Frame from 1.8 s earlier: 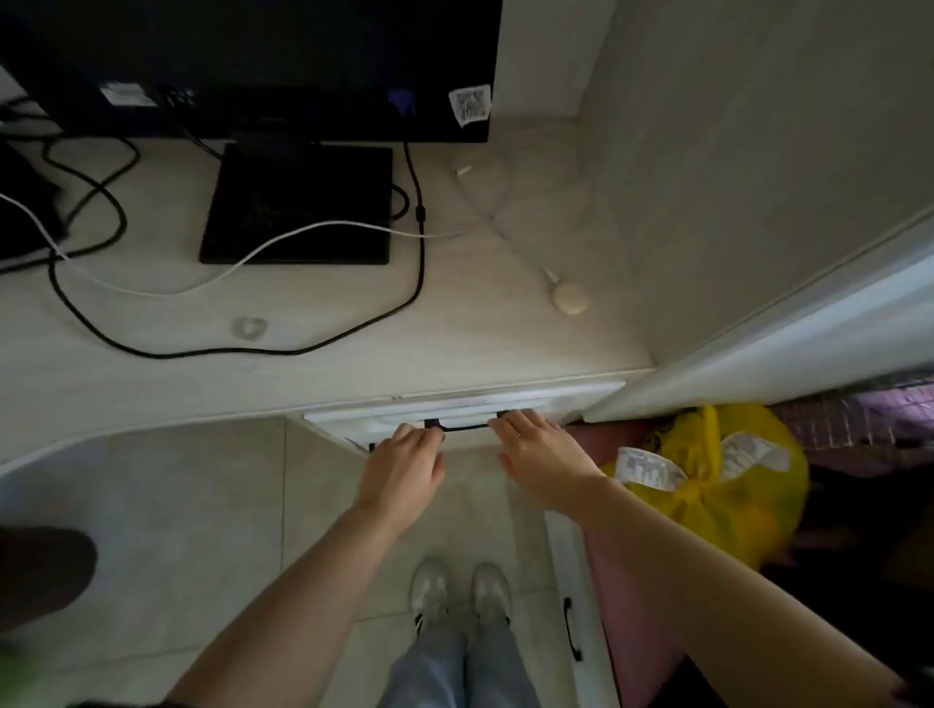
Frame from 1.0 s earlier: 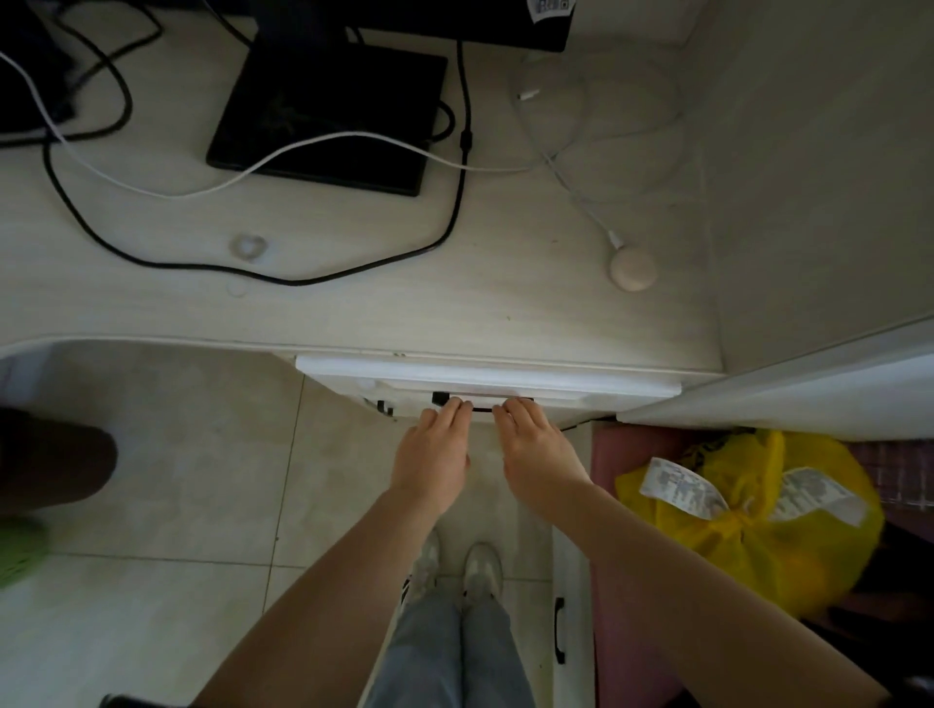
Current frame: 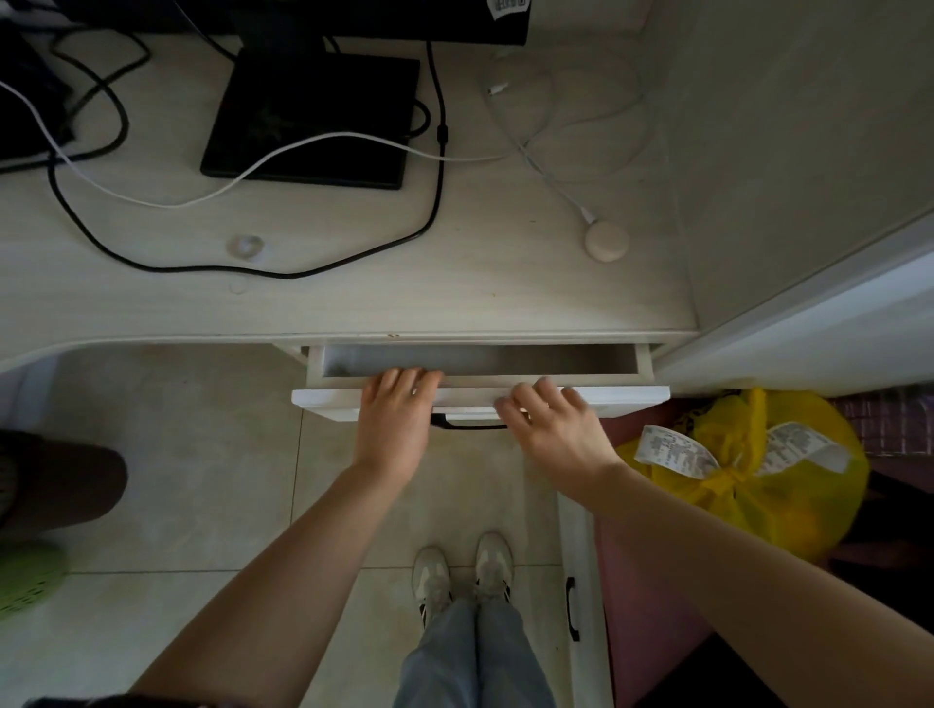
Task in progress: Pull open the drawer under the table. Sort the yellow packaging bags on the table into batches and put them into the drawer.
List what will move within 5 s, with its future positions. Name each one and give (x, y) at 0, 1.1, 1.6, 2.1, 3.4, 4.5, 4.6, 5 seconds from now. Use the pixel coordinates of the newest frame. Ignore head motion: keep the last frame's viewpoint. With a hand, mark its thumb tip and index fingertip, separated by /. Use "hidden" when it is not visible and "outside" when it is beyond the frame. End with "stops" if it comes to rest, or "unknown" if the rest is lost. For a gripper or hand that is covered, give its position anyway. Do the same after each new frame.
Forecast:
white wooden drawer with black handle: (479, 374) (480, 457) (484, 467) (484, 467) hidden hidden hidden hidden
left hand: (418, 422)/(432, 386) (410, 590)/(429, 541) (419, 595)/(434, 548) (273, 630)/(279, 595) outside outside outside outside
right hand: (544, 431)/(515, 406) (581, 565)/(558, 529) (567, 587)/(556, 555) (413, 575)/(401, 531) outside outside outside outside

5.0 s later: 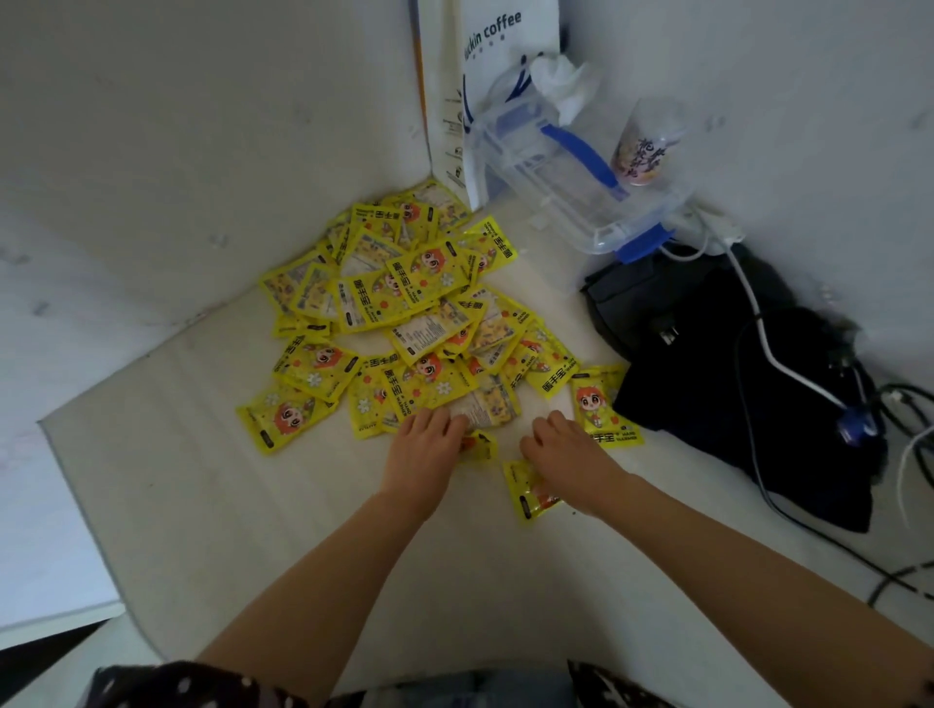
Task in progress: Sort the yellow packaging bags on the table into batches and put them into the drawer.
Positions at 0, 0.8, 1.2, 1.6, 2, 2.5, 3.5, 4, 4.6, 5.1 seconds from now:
bunch of yellow packets: (460, 444) (417, 378) (431, 377) (428, 391) (437, 397) (430, 419) (407, 416) (425, 419) (443, 450) (452, 493)
bunch of yellow packets: (534, 485) (582, 413) (567, 419) (578, 431) (568, 427) (568, 430) (499, 409) (506, 413) (542, 438) (551, 494)
left hand: (445, 459)/(452, 437) (433, 373)/(413, 373) (432, 402)/(420, 392) (430, 386)/(412, 389) (439, 400)/(426, 390) (434, 423)/(421, 420) (410, 411)/(400, 414) (427, 414)/(418, 424) (437, 435)/(422, 442) (447, 472)/(434, 469)
right hand: (538, 487)/(533, 446) (570, 406)/(590, 398) (549, 430)/(568, 424) (568, 422)/(594, 411) (557, 432)/(582, 421) (560, 441)/(606, 379) (498, 387)/(502, 394) (501, 395)/(502, 397) (539, 409)/(543, 411) (547, 467)/(567, 453)

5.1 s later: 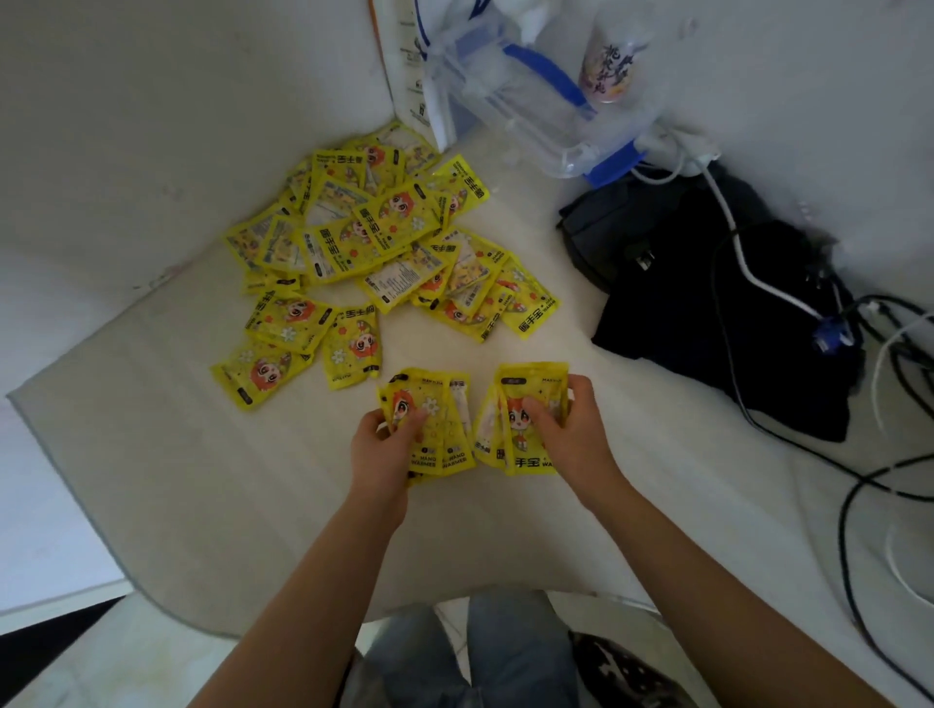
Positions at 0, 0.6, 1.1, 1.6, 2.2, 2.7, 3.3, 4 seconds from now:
bunch of yellow packets: (426, 422) (428, 558) outside outside outside outside outside outside
bunch of yellow packets: (527, 418) (527, 617) outside outside outside outside outside outside
left hand: (426, 410)/(413, 409) (431, 547)/(421, 534) outside outside outside outside outside outside
right hand: (525, 397)/(545, 384) (534, 596)/(561, 589) outside outside outside outside outside outside

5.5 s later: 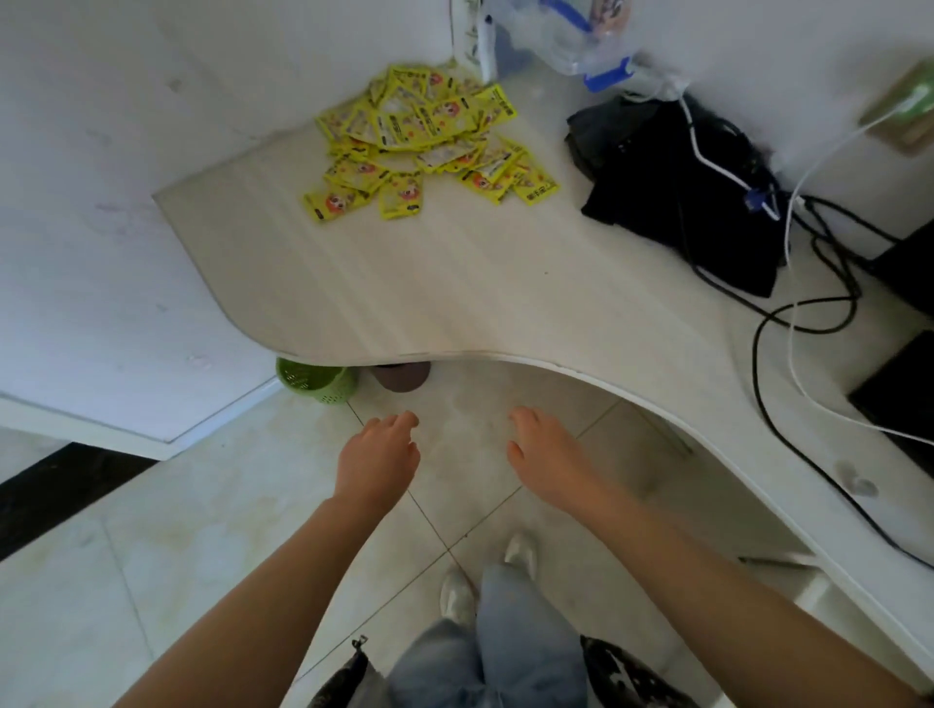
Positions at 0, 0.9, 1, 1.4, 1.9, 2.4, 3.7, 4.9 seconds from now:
bunch of yellow packets: (334, 201) (334, 201) (334, 201) (337, 200) (344, 204) (348, 220) (368, 194) (363, 209)
bunch of yellow packets: (401, 196) (401, 196) (401, 196) (402, 196) (403, 203) (408, 225) (434, 190) (431, 201)
left hand: (413, 436)/(415, 415) (359, 248)/(357, 239) (351, 230)/(348, 223) (331, 195)/(325, 193) (341, 193)/(327, 177) (344, 217)/(330, 182) (363, 185)/(365, 166) (373, 197)/(357, 188)
right hand: (513, 437)/(513, 415) (433, 216)/(433, 210) (426, 207)/(430, 201) (405, 182)/(429, 190) (399, 193)/(428, 183) (408, 216)/(425, 210) (453, 181)/(447, 171) (432, 178)/(436, 173)

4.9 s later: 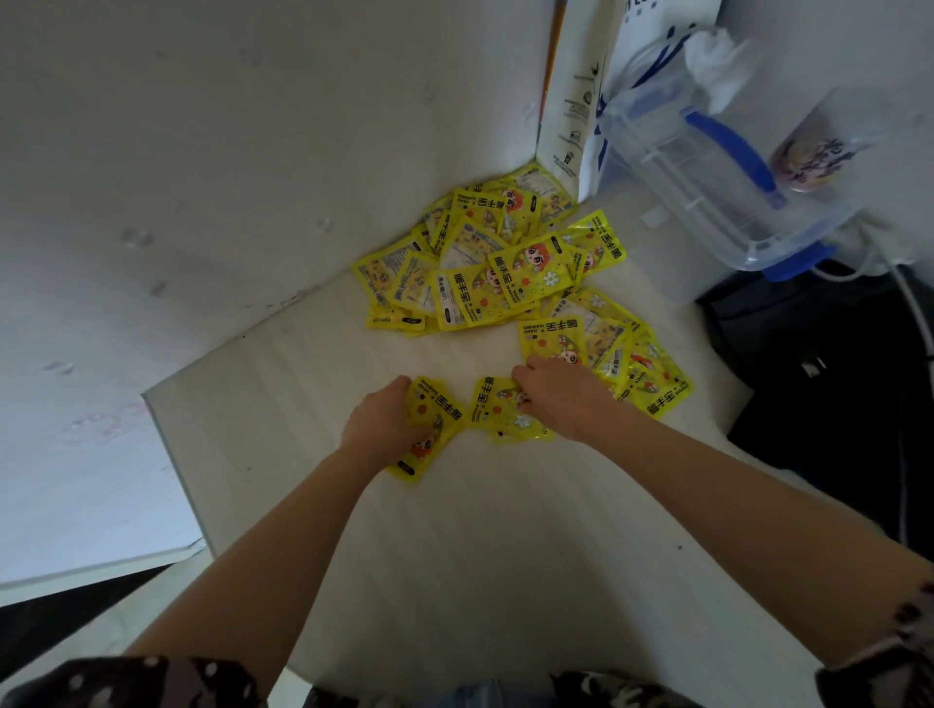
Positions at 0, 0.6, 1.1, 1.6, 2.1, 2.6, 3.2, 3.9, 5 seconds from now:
bunch of yellow packets: (420, 426) (425, 517) (447, 693) outside outside outside outside outside outside
bunch of yellow packets: (511, 409) (543, 503) outside outside outside outside outside outside outside
left hand: (435, 423)/(412, 401) (444, 502)/(419, 485) (464, 659)/(450, 623) outside outside outside outside outside outside
right hand: (517, 394)/(522, 377) (547, 488)/(567, 493) (576, 693)/(590, 687) outside outside outside outside outside outside

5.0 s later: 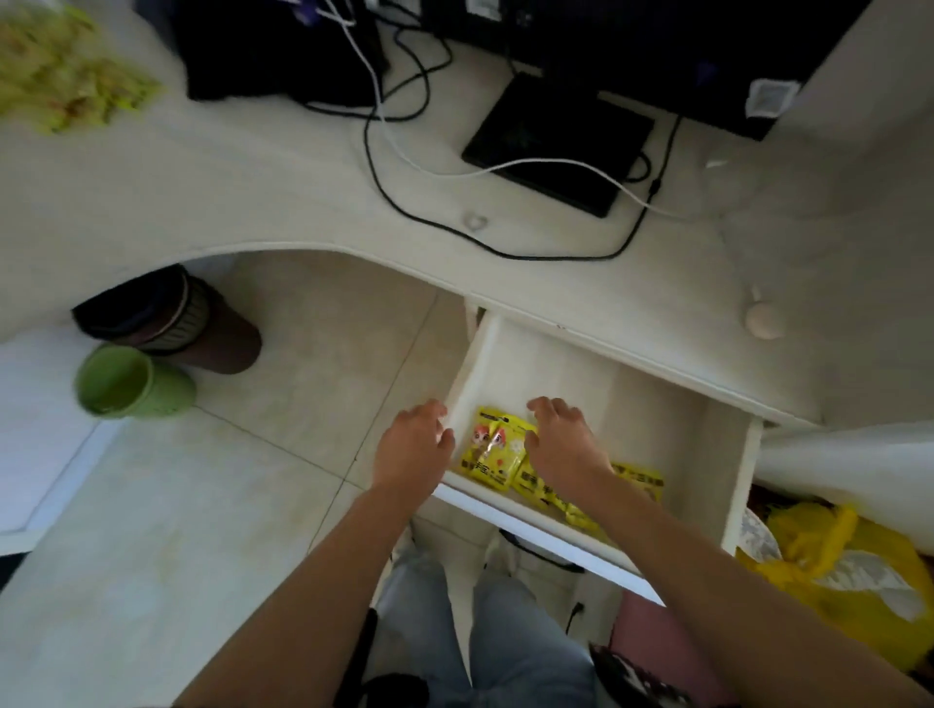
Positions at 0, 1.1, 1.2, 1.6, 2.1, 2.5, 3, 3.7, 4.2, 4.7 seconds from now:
bunch of yellow packets: (42, 104) (42, 104) (42, 104) (42, 104) (42, 104) (41, 99) (35, 134) outside outside outside
yellow packet with white label: (80, 80) (80, 80) (80, 80) (80, 80) (80, 80) (65, 68) (75, 99) (49, 70) (46, 82) (39, 77)
left hand: (446, 425)/(445, 409) (25, 308)/(28, 295) (11, 272)/(14, 258) outside outside (27, 86)/(5, 96) (34, 129)/outside outside outside outside
right hand: (533, 428)/(531, 401) (109, 273)/(116, 262) (89, 241)/(93, 229) (59, 153)/(68, 144) (40, 75)/(53, 67) (43, 53)/(56, 46) (57, 88)/(59, 64) (36, 34)/(29, 38) (23, 44)/(14, 44) (22, 47)/(7, 41)

